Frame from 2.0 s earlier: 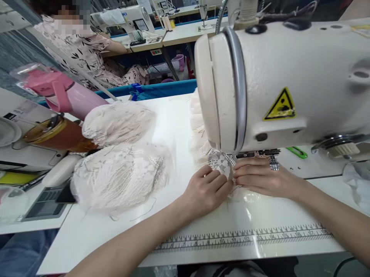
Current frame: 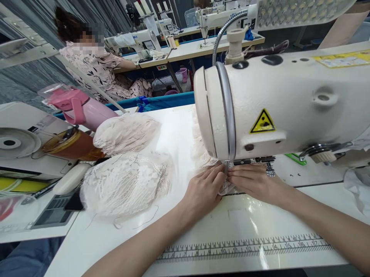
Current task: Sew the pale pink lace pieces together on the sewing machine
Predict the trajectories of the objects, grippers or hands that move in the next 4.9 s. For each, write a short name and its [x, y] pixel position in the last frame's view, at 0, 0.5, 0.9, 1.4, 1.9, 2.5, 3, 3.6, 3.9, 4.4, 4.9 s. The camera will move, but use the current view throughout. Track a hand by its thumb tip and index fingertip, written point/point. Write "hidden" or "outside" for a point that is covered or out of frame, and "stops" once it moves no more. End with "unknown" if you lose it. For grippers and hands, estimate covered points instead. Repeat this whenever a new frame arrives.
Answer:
pale pink lace piece: [219, 169] [218, 167] [215, 166] [214, 164] [209, 158] [207, 155] stops
left hand: [217, 184]/[227, 178] [221, 183]/[230, 170] [227, 185]/[232, 171] [226, 184]/[232, 167] [218, 179]/[229, 172] [229, 188]/[231, 171] [218, 185]/[227, 172] [218, 184]/[227, 171] [223, 185]/[228, 170] [226, 184]/[230, 169] [223, 184]/[230, 170]
right hand: [236, 182]/[227, 183] [243, 174]/[232, 177] [244, 169]/[235, 176] [245, 170]/[234, 174] [241, 174]/[229, 172] [235, 179]/[227, 179] [238, 180]/[229, 184] [237, 180]/[230, 182] [238, 180]/[230, 180] [245, 174]/[234, 173] [247, 173]/[231, 175]

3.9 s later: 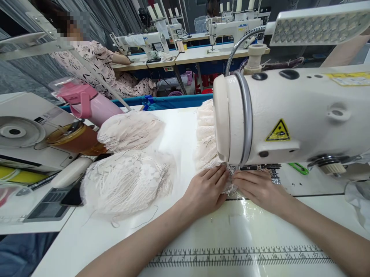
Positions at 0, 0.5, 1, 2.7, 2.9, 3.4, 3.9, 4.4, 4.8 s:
left hand: [226, 189]/[231, 174] [229, 189]/[233, 174] [226, 188]/[234, 175] [224, 184]/[230, 174] [227, 184]/[231, 172] [228, 185]/[232, 173] [228, 183]/[232, 171] [228, 185]/[234, 173] [229, 182]/[231, 171]
right hand: [241, 185]/[233, 184] [249, 179]/[237, 178] [250, 178]/[234, 180] [244, 181]/[232, 183] [243, 181]/[233, 182] [244, 178]/[234, 176] [249, 174]/[237, 172] [241, 181]/[237, 174] [240, 184]/[232, 176]

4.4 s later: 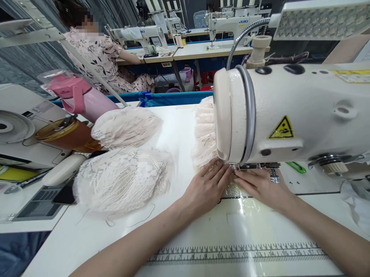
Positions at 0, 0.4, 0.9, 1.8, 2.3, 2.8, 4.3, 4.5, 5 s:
pale pink lace piece: [206, 152] [205, 150] [204, 150] [203, 135] [203, 126] stops
pale pink lace piece: [123, 182] [123, 182] [123, 182] [123, 182] [123, 184] [238, 221] [229, 204] [225, 190] [221, 185]

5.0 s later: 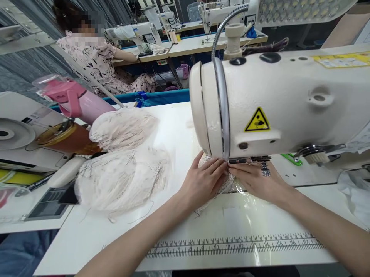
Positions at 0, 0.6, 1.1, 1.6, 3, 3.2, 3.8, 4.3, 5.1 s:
pale pink lace piece: [215, 180] [214, 178] [209, 173] [219, 169] [217, 168] [216, 168] [215, 163] [210, 155] [208, 152]
left hand: [227, 175]/[230, 165] [227, 174]/[229, 164] [206, 211]/[211, 202] [209, 174]/[218, 176] [219, 180]/[228, 167] [220, 180]/[228, 166] [220, 181]/[229, 171] [216, 178]/[224, 168] [222, 182]/[225, 167]
right hand: [244, 173]/[229, 171] [244, 173]/[230, 169] [245, 173]/[232, 171] [238, 175]/[232, 175] [241, 173]/[230, 175] [244, 172]/[233, 175] [237, 175]/[226, 175] [237, 176]/[225, 175] [240, 173]/[230, 173]

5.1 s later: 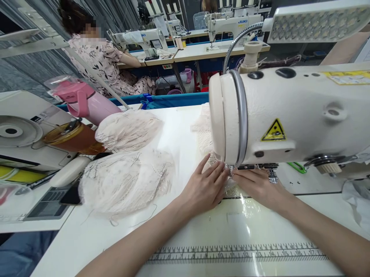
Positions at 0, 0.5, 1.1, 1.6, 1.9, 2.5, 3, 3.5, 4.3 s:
pale pink lace piece: [210, 155] [211, 157] [210, 155] [211, 155] [213, 161] [213, 164] [211, 159] [210, 160] [216, 167]
left hand: [227, 187]/[230, 172] [226, 184]/[231, 171] [222, 179]/[228, 180] [218, 175]/[225, 178] [222, 184]/[221, 187] [225, 190]/[220, 195] [221, 192]/[230, 178] [220, 192]/[232, 175] [225, 190]/[234, 172]
right hand: [245, 178]/[235, 178] [247, 179]/[233, 176] [244, 178]/[232, 174] [240, 181]/[230, 178] [239, 186]/[234, 187] [237, 191]/[232, 197] [236, 193]/[230, 197] [238, 194]/[231, 198] [241, 185]/[237, 193]

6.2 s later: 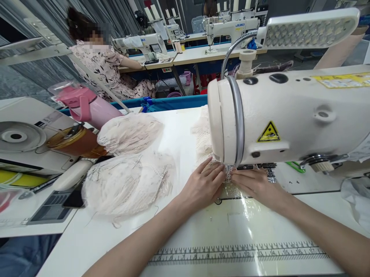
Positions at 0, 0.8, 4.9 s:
pale pink lace piece: [208, 153] [207, 152] [211, 165]
pale pink lace piece: [128, 185] [128, 185] [155, 207]
left hand: [221, 181]/[226, 177] [226, 185]/[233, 173] [153, 179]/[154, 182]
right hand: [241, 182]/[229, 182] [244, 171]/[234, 171] [248, 170]/[246, 169]

